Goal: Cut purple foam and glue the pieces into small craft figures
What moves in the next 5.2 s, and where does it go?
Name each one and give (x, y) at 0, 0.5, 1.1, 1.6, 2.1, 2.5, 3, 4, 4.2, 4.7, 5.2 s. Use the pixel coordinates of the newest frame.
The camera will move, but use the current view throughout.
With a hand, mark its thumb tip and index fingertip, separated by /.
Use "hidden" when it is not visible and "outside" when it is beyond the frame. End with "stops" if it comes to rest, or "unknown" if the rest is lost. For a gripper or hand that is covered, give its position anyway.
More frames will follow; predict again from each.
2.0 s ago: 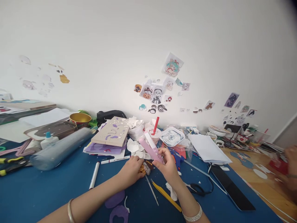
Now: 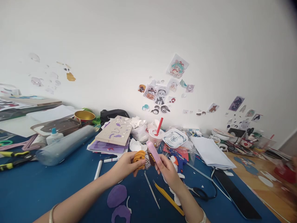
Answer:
pink mini hair straightener: (155, 155) (158, 160) (160, 158) (155, 157) (152, 158) (155, 156) (151, 158) (150, 174) stops
orange pumpkin witch figure: (144, 159) (143, 156) (143, 153) (146, 160) (145, 160) (146, 160) (145, 161) (146, 163) (147, 163) (146, 163) (148, 157)
left hand: (147, 160)/(145, 165) (149, 161)/(145, 169) (147, 164)/(145, 164) (149, 166)/(150, 167) (149, 160)/(149, 161) (148, 161)/(146, 163) (145, 159)/(143, 165) (140, 161)/(144, 159) (142, 158)/(144, 151) (143, 156)/(143, 152) (146, 162)/(142, 169)
right hand: (158, 159)/(154, 163) (159, 159)/(152, 160) (161, 158)/(155, 161) (156, 159)/(153, 165) (156, 163)/(152, 162) (156, 160)/(154, 163) (154, 166)/(152, 163) (151, 166)/(148, 165) (154, 162)/(152, 164) (154, 161)/(153, 160) (155, 158)/(152, 161)

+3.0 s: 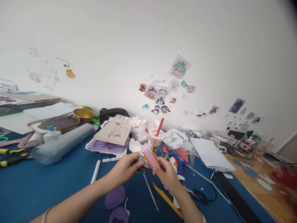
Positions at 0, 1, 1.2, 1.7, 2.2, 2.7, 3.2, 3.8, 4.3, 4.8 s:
pink mini hair straightener: (152, 159) (151, 176) stops
orange pumpkin witch figure: (145, 162) (146, 164) (146, 164) (146, 164) (148, 158) (150, 158) (158, 163) stops
left hand: (145, 161)/(143, 166) (139, 162)/(144, 160) (142, 159)/(144, 151) (143, 157)/(143, 153) (146, 163)/(142, 170) (143, 159)/(141, 166) (118, 178)/(126, 173) (124, 173)/(125, 173) (115, 199)/(124, 189) (119, 193)/(123, 194)
right hand: (154, 167)/(152, 164) (151, 168)/(148, 166) (154, 163)/(152, 165) (154, 163)/(153, 161) (155, 159)/(152, 162) (157, 158)/(156, 163) (163, 160)/(162, 164) stops

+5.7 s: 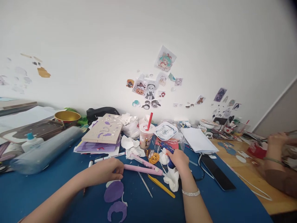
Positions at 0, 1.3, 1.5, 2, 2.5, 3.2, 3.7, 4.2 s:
blue hot glue gun: hidden (171, 144) (167, 147) (162, 151) (158, 152) (158, 151) (160, 150) (157, 154)
small white foam oval: (110, 183) (117, 168) (120, 160) (123, 154) (123, 153) stops
left hand: (123, 175)/(120, 180) (114, 168)/(113, 172) (120, 158)/(116, 164) (125, 152)/(121, 158) (125, 151)/(122, 156) stops

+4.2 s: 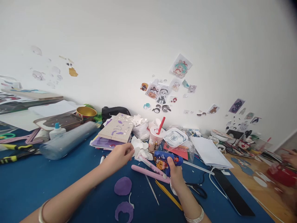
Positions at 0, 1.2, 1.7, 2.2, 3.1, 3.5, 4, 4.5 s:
blue hot glue gun: (169, 159) (167, 158) (166, 156) (166, 156) (163, 143) (168, 163) (169, 171) (169, 172)
small white foam oval: (136, 152) (137, 153) (134, 161) (122, 170) stops
left hand: (136, 151)/(134, 155) (136, 152)/(134, 157) (132, 162)/(132, 166) (131, 160)/(129, 165) (168, 154)/(162, 155) (174, 171)/(171, 173) (176, 182)/(176, 179) (178, 182)/(176, 185)
right hand: (167, 155)/(165, 165) (167, 158)/(161, 162) (168, 155)/(162, 155) (170, 155)/(162, 155) (180, 154)/(177, 148) (184, 171)/(179, 166) (187, 183)/(181, 179) (186, 183)/(181, 182)

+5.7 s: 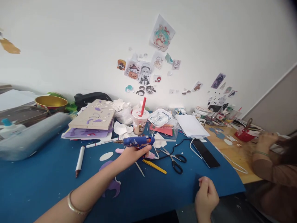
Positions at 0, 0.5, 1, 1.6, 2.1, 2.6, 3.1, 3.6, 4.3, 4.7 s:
blue hot glue gun: (138, 142) (140, 149) (141, 152) (144, 152) (144, 150) (144, 154) (145, 156) (144, 155) (135, 143) (136, 137)
left hand: (151, 145)/(149, 154) (153, 152)/(150, 161) (153, 157)/(154, 159) (156, 158)/(151, 165) (156, 158)/(152, 161) (158, 161)/(154, 158) (159, 164)/(156, 160) (158, 163)/(154, 160) (148, 147)/(151, 144) unknown
right hand: (205, 180)/(198, 182) (173, 157)/(172, 144) (162, 157)/(160, 162) (163, 158)/(161, 162) (163, 157)/(159, 159) (167, 160)/(164, 163) (168, 164)/(162, 162) (167, 163)/(163, 165) (165, 170)/(163, 162) (139, 139)/(138, 145)

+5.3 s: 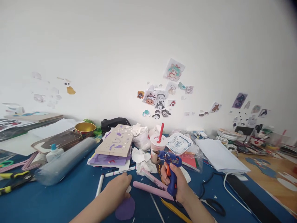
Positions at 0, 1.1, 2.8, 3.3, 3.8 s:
blue hot glue gun: (170, 165) (166, 167) (163, 177) (163, 180) (161, 181)
small white foam oval: (129, 189) (132, 169) (135, 170) stops
left hand: (124, 196)/(129, 187) (135, 172)/(131, 173) (135, 164)/(140, 160) stops
right hand: (169, 163)/(166, 171) (166, 166)/(161, 177) (156, 183)/(158, 174) (155, 185)/(156, 180) (156, 187)/(159, 174)

